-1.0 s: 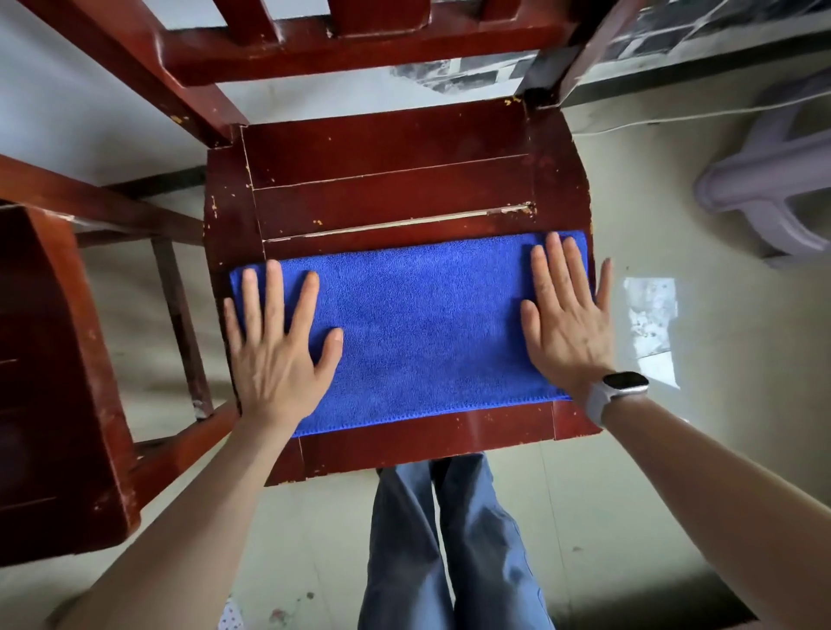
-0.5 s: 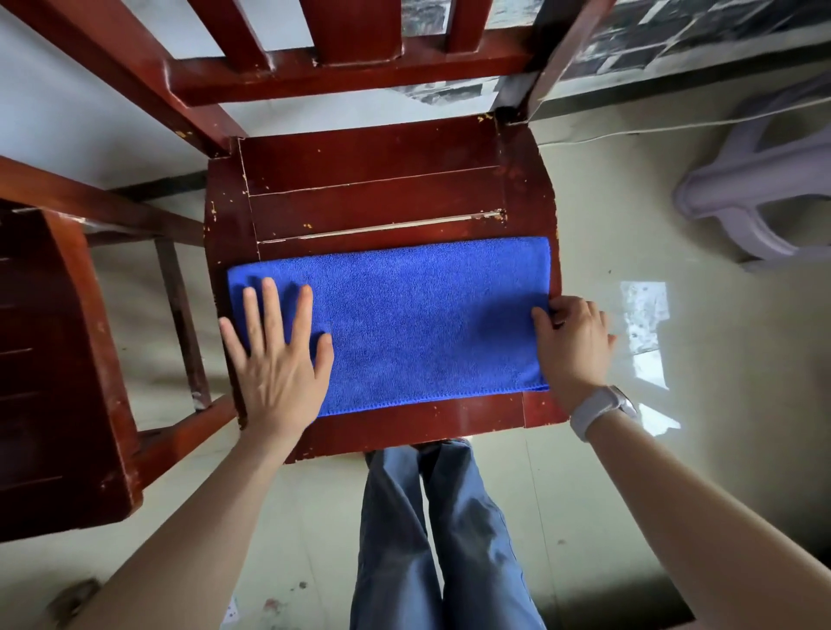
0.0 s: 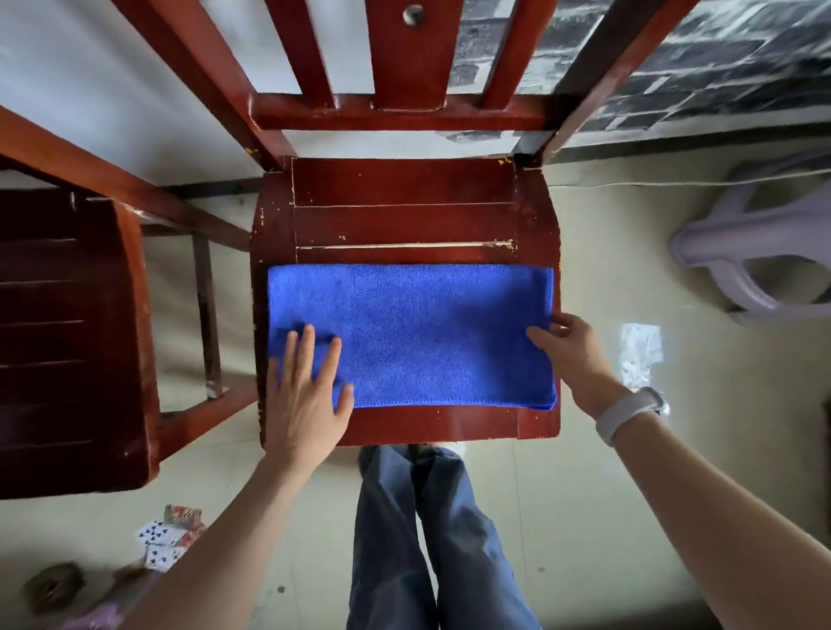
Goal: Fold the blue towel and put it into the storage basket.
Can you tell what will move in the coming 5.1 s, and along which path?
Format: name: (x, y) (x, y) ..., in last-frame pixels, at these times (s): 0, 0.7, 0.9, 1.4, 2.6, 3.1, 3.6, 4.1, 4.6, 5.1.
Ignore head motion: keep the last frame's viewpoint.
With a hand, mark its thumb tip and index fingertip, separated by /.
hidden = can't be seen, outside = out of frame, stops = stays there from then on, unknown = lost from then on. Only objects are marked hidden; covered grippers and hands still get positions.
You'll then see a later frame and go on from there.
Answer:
blue towel: (412, 335) (344, 337) (340, 340) (325, 342) (349, 336) (350, 340) (361, 340) (746, 457) outside outside
left hand: (345, 387)/(332, 347) (284, 372)/(296, 372) (293, 376)/(293, 371) (270, 382)/(251, 369) (275, 328)/(260, 317) (288, 323)/(285, 327) (294, 321)/(285, 305) (694, 390)/(686, 341) outside outside
right hand: (531, 331)/(530, 329) (326, 304)/(321, 284) (334, 274)/(336, 252) (317, 268)/(308, 238) (414, 349)/(419, 333) (403, 330)/(416, 326) (421, 342)/(420, 337) outside outside outside

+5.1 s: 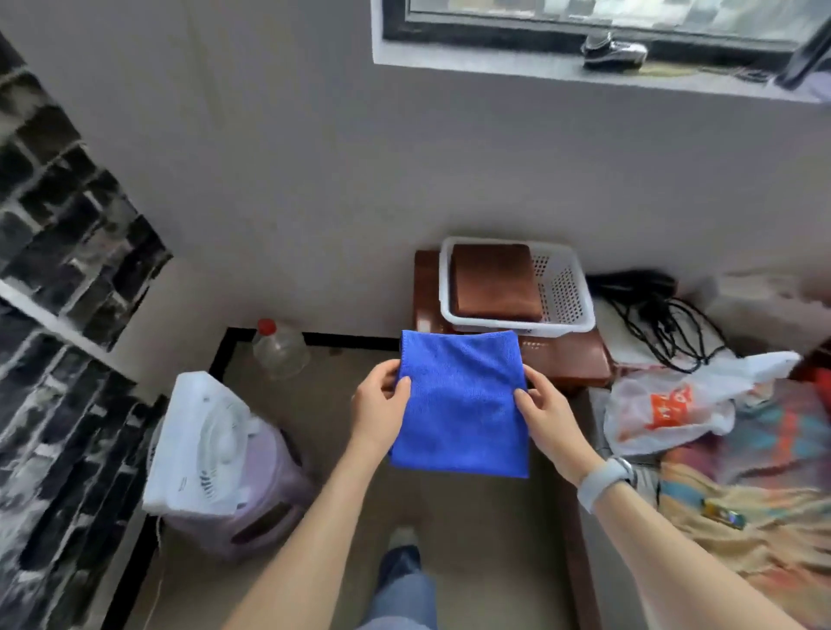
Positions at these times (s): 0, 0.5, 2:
blue towel: (461, 404) (502, 286) (496, 274)
left hand: (404, 379)/(407, 363) (461, 266)/(457, 260) (479, 247)/(475, 236)
right hand: (514, 389)/(505, 362) (540, 274)/(535, 261) (511, 251)/(505, 247)

